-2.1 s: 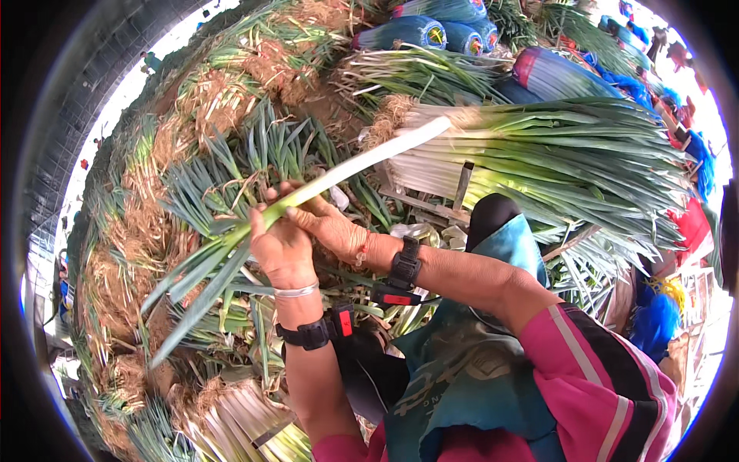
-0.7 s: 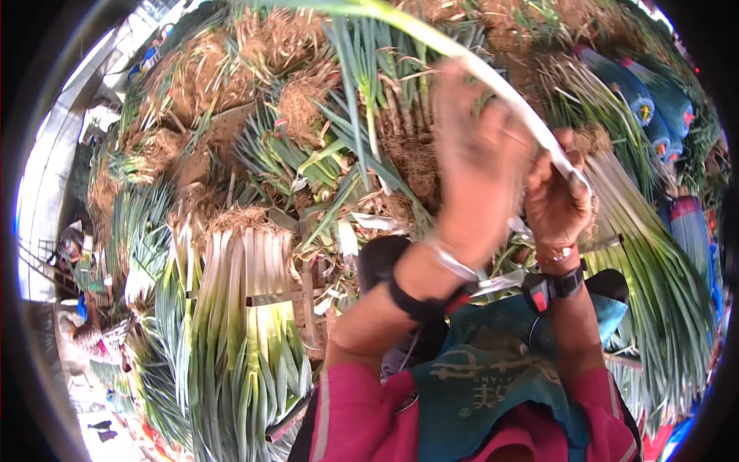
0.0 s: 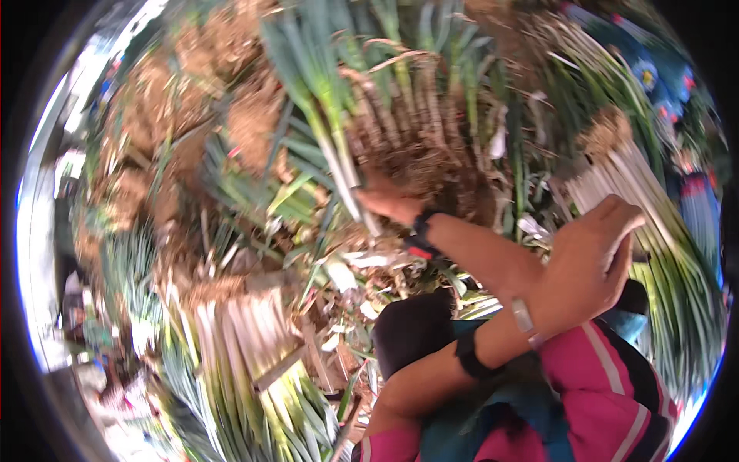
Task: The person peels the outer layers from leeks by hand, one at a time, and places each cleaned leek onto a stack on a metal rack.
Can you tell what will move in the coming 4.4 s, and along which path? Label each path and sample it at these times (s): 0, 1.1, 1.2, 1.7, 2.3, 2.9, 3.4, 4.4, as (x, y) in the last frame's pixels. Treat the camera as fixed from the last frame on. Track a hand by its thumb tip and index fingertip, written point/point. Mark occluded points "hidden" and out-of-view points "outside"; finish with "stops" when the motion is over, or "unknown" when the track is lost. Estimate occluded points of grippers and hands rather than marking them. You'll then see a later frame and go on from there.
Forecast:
slender leek: (324, 144) (301, 153) stops
long leek with roots: hidden (391, 96) (391, 96) (405, 94) (452, 94) (430, 85) (573, 213) (643, 293)
left hand: (627, 237)/(640, 219) (642, 245)/(644, 235) (640, 240)/(640, 231) (639, 233)/(639, 224) (637, 237)/(634, 227) (635, 248)/(636, 238) (552, 189)/(532, 168) (593, 221)/(591, 209)
right hand: (359, 195)/(362, 166) (450, 137)/(435, 122) (468, 140)/(450, 124) (432, 142)/(439, 129) (473, 135)/(478, 125) (460, 116)/(450, 124) (570, 261)/(558, 262) (603, 267)/(588, 276)

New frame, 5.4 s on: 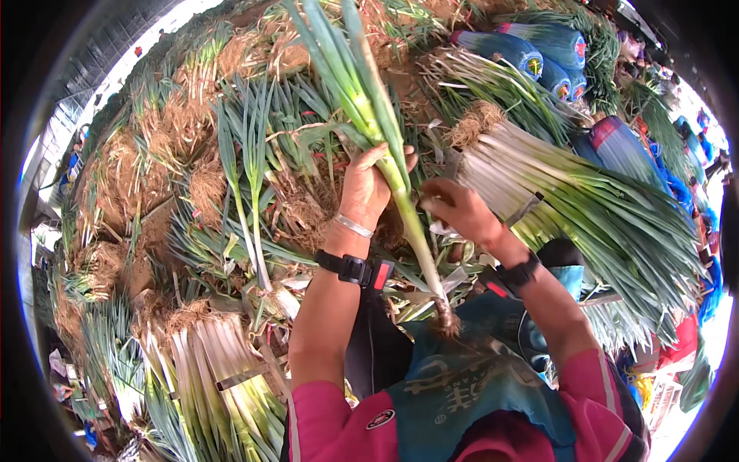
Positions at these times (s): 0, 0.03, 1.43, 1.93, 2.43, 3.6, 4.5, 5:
long leek with roots: (398, 191) (400, 190) (306, 198) (323, 193) (334, 193) (330, 218) (333, 180) (349, 149)
left hand: (377, 143)/(390, 135) (383, 141)/(398, 135) (235, 159)/(268, 144) (261, 146)/(295, 133) (269, 139)/(304, 132) (262, 154)/(279, 151) (243, 181)/(263, 169) (299, 147)/(303, 138)
right hand: (428, 212)/(426, 202) (417, 198)/(417, 188) (452, 301)/(449, 298) (393, 256)/(395, 234) (395, 237)/(391, 234) (418, 262)/(404, 268) (536, 282)/(527, 295) (404, 214)/(395, 189)

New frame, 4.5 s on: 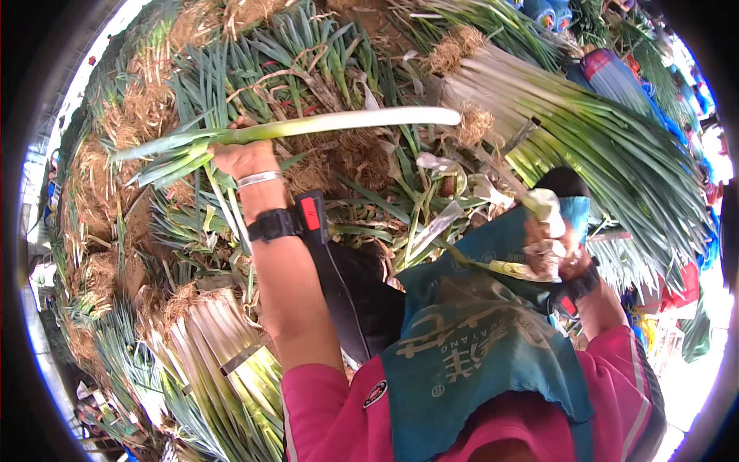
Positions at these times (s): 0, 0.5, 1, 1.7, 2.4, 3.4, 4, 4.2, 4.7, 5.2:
long leek with roots: (303, 125) (312, 87) outside (572, 117) (540, 99) stops
thick leek with broad leaves: (320, 91) (320, 91) (320, 91) (320, 91) (320, 91) (320, 91) (320, 91) (311, 84) (296, 113) (293, 123)
left hand: (203, 147)/(222, 130) (250, 94)/(255, 84) (364, 63)/(385, 60) (417, 96)/(428, 95) (436, 89)/(447, 85) (442, 67)/(449, 63) (374, 63)/(381, 54) (366, 63)/(372, 54) (374, 60)/(380, 52) (373, 60)/(378, 50)
right hand: (544, 220)/(536, 235) (385, 149)/(371, 123) unknown

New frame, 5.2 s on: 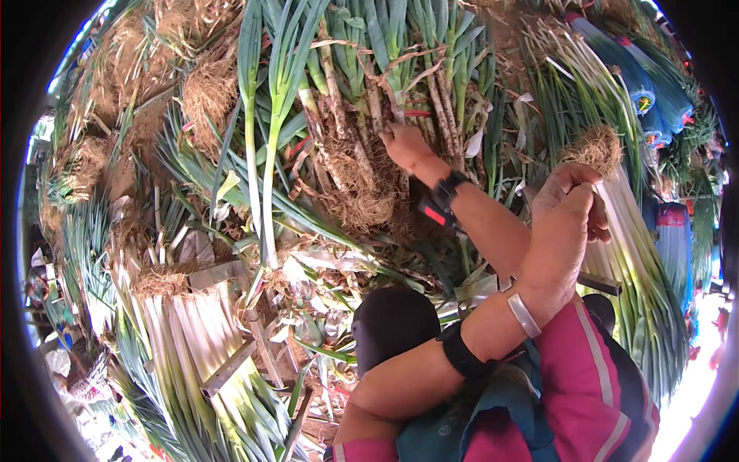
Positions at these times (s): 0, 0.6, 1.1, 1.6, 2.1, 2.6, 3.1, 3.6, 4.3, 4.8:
thick leek with broad leaves: (397, 113) (409, 114) (393, 137) (482, 104) (522, 201) (529, 218) (528, 288) (519, 277) (524, 340) (454, 287)
left hand: (598, 193)/(607, 182) (591, 196)/(601, 184) (601, 219)/(608, 204) (547, 177)/(560, 167) (511, 182)/(516, 176) (537, 184)/(528, 174) (514, 184)/(504, 152) (526, 204)/(541, 170) (550, 237)/(560, 221) (351, 226)/(482, 206)
right hand: (388, 126)/(396, 129) (414, 200)/(422, 214) (403, 211)/(409, 207) (522, 231)/(510, 220) (565, 325)/(558, 304) (548, 353)/(548, 325) (527, 386)/(522, 368) (549, 273)/(533, 221) (553, 356)/(556, 319) (569, 347)/(525, 354)

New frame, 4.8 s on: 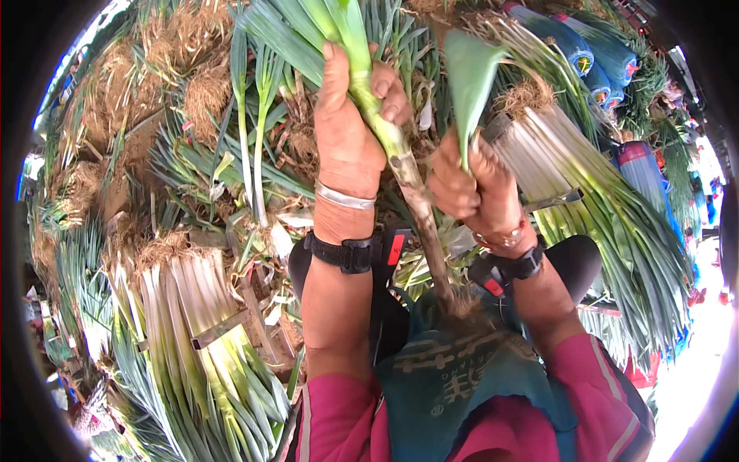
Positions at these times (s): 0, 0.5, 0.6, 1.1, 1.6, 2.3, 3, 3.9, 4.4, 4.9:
thick leek with broad leaves: (393, 144) (387, 130) (407, 124) (431, 117) (449, 130) (450, 157) (369, 138) (455, 156) (447, 163) (453, 167)
left hand: (318, 49)/(373, 51) (322, 37)/(346, 21) (367, 43)/(379, 35) (421, 55)/(422, 60) (439, 67)/(437, 68) (433, 84)/(427, 80) (290, 55)/(313, 67) (414, 56)/(449, 66) (430, 64)/(446, 74) (428, 69)/(450, 80)
right hand: (484, 137)/(457, 162) (463, 214)/(457, 191) (446, 175)/(448, 140) (444, 138)/(453, 127) (453, 126)/(459, 113) (452, 264)/(460, 259) (402, 305)/(399, 305) (457, 210)/(461, 191) (458, 200)/(452, 190) (464, 192)/(459, 178)

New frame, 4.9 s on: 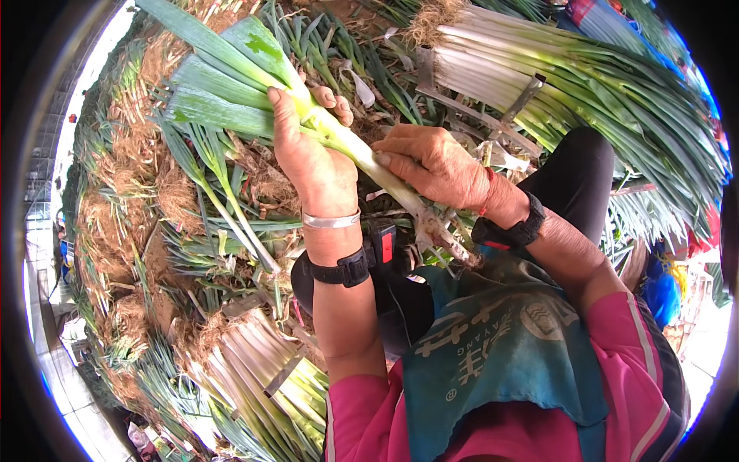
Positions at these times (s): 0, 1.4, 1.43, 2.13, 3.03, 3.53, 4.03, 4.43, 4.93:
thick leek with broad leaves: (356, 150) (328, 156) (327, 158) (316, 170) (288, 196) (328, 176) (353, 156) (360, 150) (359, 147)
left hand: (265, 94)/(302, 78) (225, 122)/(283, 86) (225, 121)/(284, 86) (203, 158)/(277, 132) (193, 168)/(216, 171) (206, 138)/(261, 130) (237, 118)/(291, 81) (278, 92)/(306, 81) (269, 101)/(291, 93)
right hand: (384, 164)/(377, 152) (352, 161)/(341, 142) (353, 160)/(342, 144) (380, 146)/(372, 145) (493, 225)/(485, 218) (394, 212)/(385, 181) (388, 181)/(393, 165) (408, 145)/(416, 142) (401, 130)/(394, 125)

